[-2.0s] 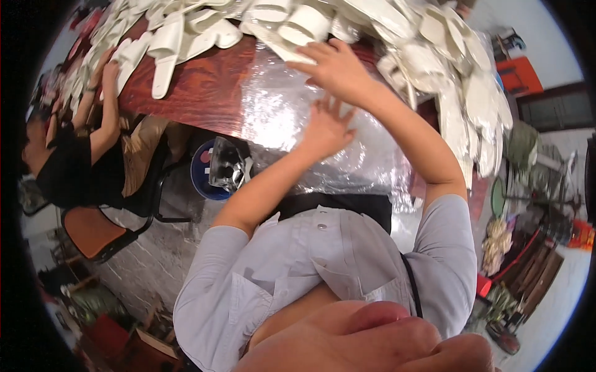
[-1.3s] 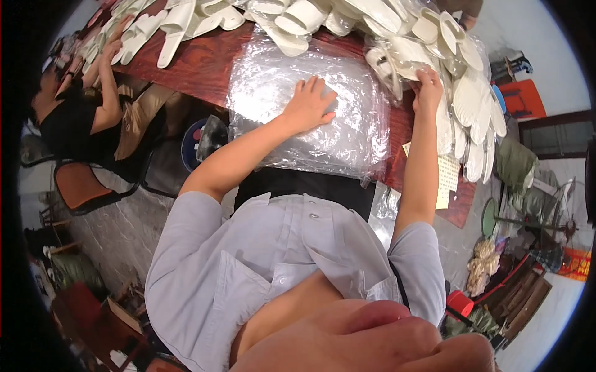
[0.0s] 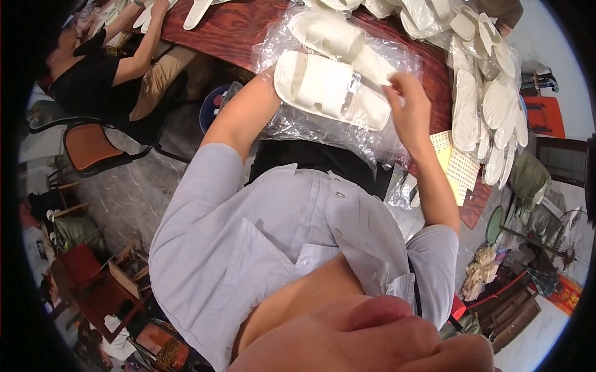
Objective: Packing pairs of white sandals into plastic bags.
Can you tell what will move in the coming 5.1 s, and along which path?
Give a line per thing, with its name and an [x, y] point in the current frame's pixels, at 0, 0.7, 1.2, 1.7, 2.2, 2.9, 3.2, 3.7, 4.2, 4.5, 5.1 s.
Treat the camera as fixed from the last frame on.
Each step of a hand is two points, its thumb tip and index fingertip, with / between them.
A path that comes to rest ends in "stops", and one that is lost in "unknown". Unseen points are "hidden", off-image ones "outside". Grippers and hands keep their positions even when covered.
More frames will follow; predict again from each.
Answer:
white slide sandal: [331, 90] [339, 98] [335, 104] [336, 110] [332, 110] [352, 109] [372, 117] [369, 116] [374, 115] [394, 128] [490, 131]
white slide sandal: [340, 44] [351, 50] [340, 60] [345, 66] [338, 63] [362, 67] [383, 76] [387, 77] [395, 82] [412, 92] [497, 70]
clear plastic bag: [335, 74] [349, 77] [339, 78] [343, 87] [336, 82] [338, 85] [335, 85] [343, 79] [339, 81] [333, 83] [318, 89]
left hand: [336, 82]/[341, 81] [343, 49]/[349, 46] [287, 2]/outside [309, 58]/[311, 39] [308, 55]/[308, 37] [311, 60]/[308, 40] [308, 64]/[308, 43] [361, 82]/[377, 49] [352, 77]/[354, 54] [355, 83]/[358, 60] [363, 80]/[364, 58]
right hand: [385, 92]/[391, 81] [380, 115]/[392, 87] [378, 116]/[395, 91] [406, 103]/[413, 82] [362, 112]/[357, 99] [362, 91]/[351, 78] [387, 107]/[378, 92] [378, 104]/[370, 92] [391, 106]/[381, 98] [415, 118]/[408, 107] [501, 102]/[507, 80]

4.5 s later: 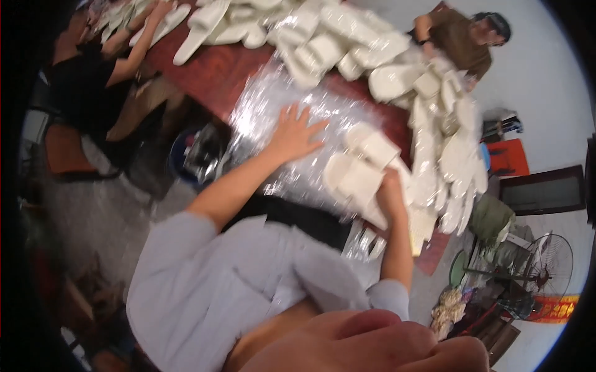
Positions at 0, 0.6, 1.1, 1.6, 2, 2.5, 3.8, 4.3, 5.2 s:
white slide sandal: [356, 188] [446, 192] [335, 136] [326, 142] stops
white slide sandal: [377, 153] [456, 135] [370, 131] [367, 143] stops
clear plastic bag: [303, 141] [285, 148] stops
left hand: [324, 142]/[329, 119] [332, 139]/[336, 118] [326, 132]/[329, 108] [311, 131]/[312, 120] [283, 118]/[292, 100] [237, 127]/[231, 122] [222, 137]/[216, 133] [226, 134]/[224, 138] [247, 94]/[243, 98]
right hand: [377, 178]/[371, 167] [459, 164]/[467, 142] [353, 132]/[352, 125] [373, 168]/[374, 163] [367, 178]/[372, 175] [363, 183]/[367, 180] [371, 181]/[374, 181] [370, 184]/[371, 185] [367, 183]/[372, 181]

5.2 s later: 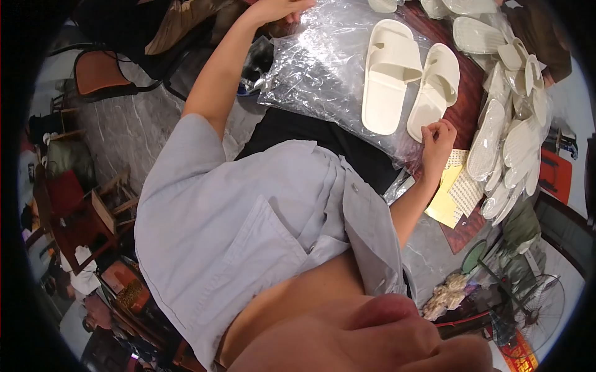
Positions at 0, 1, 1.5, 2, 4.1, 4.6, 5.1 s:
white slide sandal: [389, 76] [389, 76] [386, 74] [419, 81] outside stops
white slide sandal: [435, 90] [428, 86] [436, 81] [455, 79] hidden outside outside
white slide sandal: outside outside outside outside [483, 27] [362, 82] [379, 75]
white slide sandal: hidden hidden hidden hidden [476, 7] [391, 49] [401, 49]
clear plastic bag: outside outside outside outside [478, 21] [381, 71] [396, 68]
left hand: [306, 7]/[301, 12] outside [380, 36]/[385, 27] [384, 58]/[387, 42] [391, 91]/[407, 73] [371, 70]/[386, 66] [351, 35]/[365, 20]
right hand: [423, 129]/[429, 128] [300, 99]/[291, 88] [403, 93]/[406, 77] [437, 90]/[438, 91] unknown

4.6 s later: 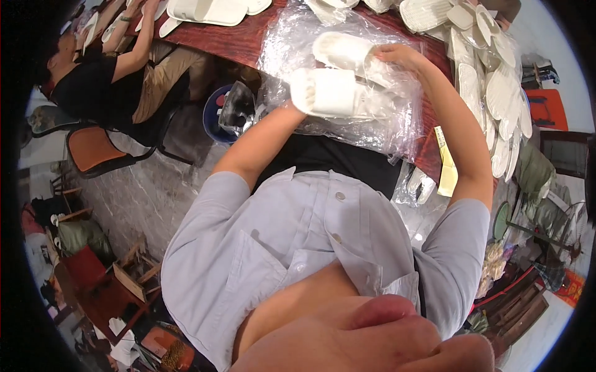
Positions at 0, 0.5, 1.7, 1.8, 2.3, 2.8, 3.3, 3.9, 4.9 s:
white slide sandal: [340, 95] [355, 83] [345, 95] [345, 96] [341, 94] [346, 96] [345, 95] [338, 86] [338, 86]
white slide sandal: [356, 56] [372, 52] [354, 54] [353, 54] [348, 49] [354, 55] [353, 59] [346, 42] [346, 42]
clear plastic bag: [354, 79] [366, 72] [362, 82] [364, 81] [364, 83] [370, 90] [369, 88] [366, 89] [358, 76]
left hand: [345, 81]/[358, 73] [316, 55]/[324, 37] [330, 51]/[331, 46] [333, 53]/[332, 47] [328, 52]/[330, 43] [325, 54]/[328, 45] [330, 52]/[330, 44] [338, 49]/[341, 31] [321, 21]/[325, 25]
right hand: [374, 57]/[370, 55] [380, 61]/[380, 63] [392, 102]/[392, 84] [389, 99]/[393, 78] [372, 119]/[383, 105] [436, 125]/[434, 136] [420, 136]/[423, 132] [414, 120]/[415, 104] [390, 103]/[375, 87]

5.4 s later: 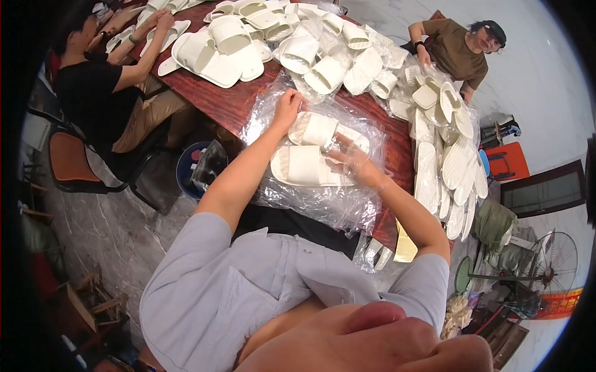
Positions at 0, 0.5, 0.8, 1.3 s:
white slide sandal: [312, 166] [309, 171] [337, 183] [356, 189]
white slide sandal: [328, 135] [328, 139] [362, 157] [385, 176]
left hand: [301, 96]/[303, 99] [302, 96]/[303, 97] [299, 97]/[301, 82] [302, 91]/[311, 76]
right hand: [331, 167]/[323, 148] [324, 169]/[319, 165] [347, 182]/[345, 177] [364, 183]/[364, 178]

